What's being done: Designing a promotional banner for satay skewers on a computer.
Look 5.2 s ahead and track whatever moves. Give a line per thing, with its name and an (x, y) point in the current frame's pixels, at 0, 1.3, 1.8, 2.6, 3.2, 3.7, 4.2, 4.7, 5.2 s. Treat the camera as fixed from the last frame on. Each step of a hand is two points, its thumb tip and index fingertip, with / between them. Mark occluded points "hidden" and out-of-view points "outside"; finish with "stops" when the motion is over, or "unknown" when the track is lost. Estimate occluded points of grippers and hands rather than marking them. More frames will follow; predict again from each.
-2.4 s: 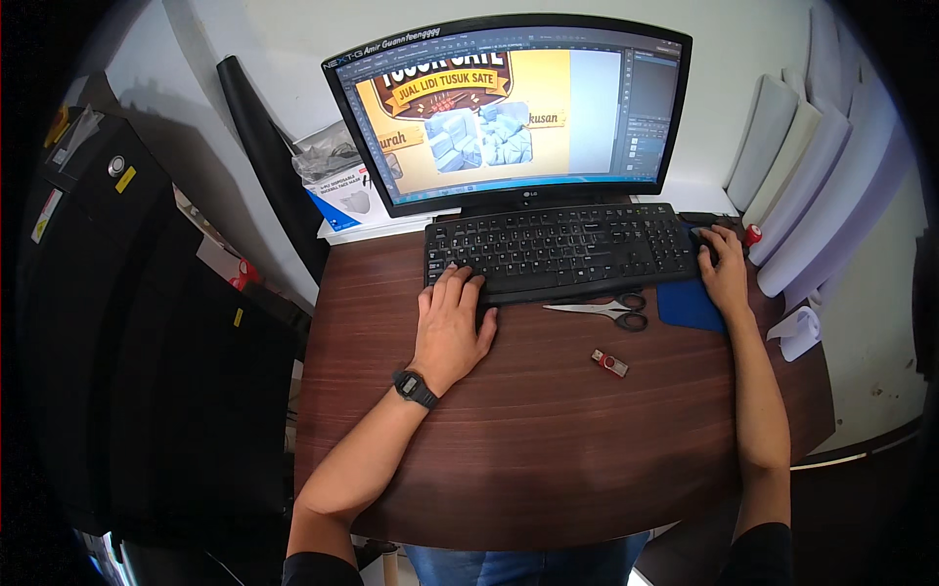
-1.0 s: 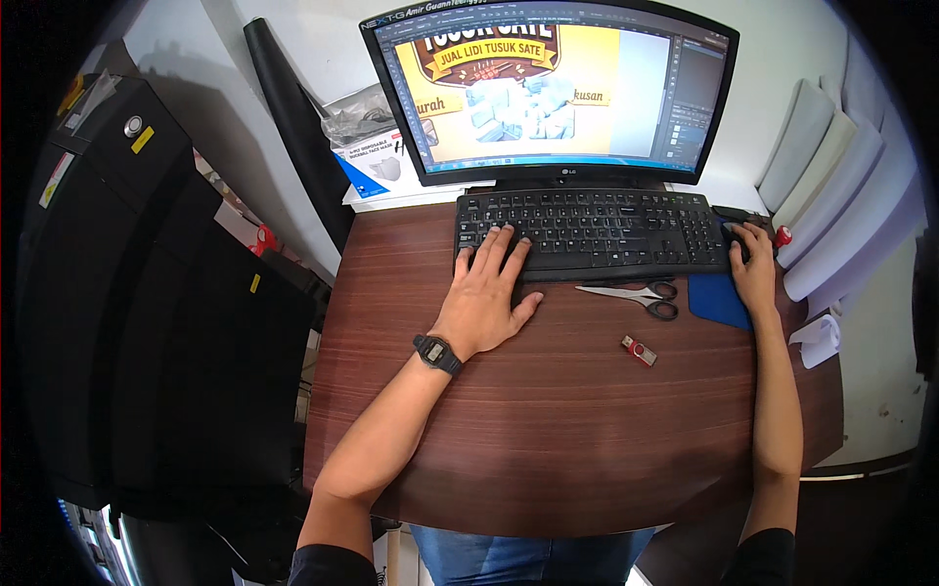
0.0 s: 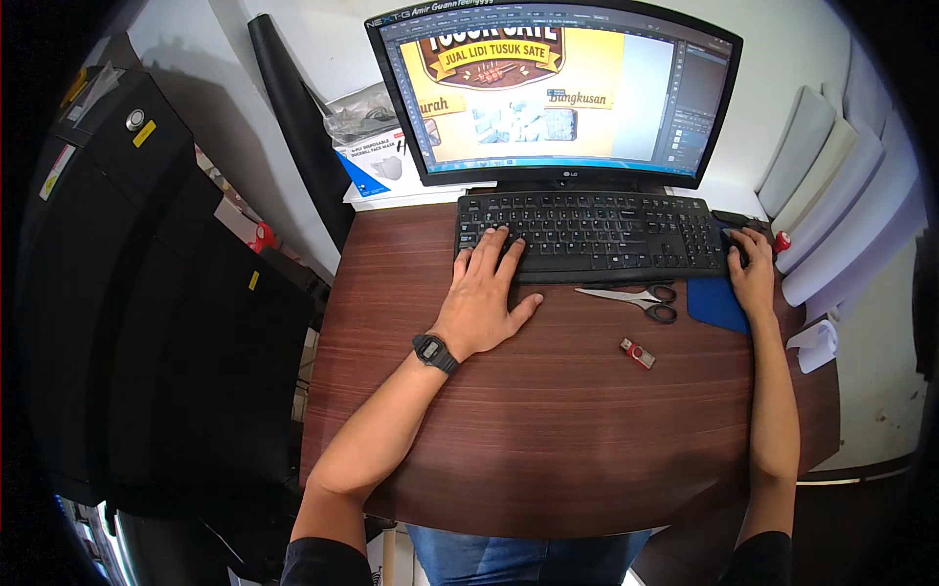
left hand: (535, 298)/(517, 238) (533, 297)/(517, 239) (533, 297)/(519, 240) (534, 298)/(526, 256) (532, 297)/(520, 251) (534, 300)/(517, 241) stops

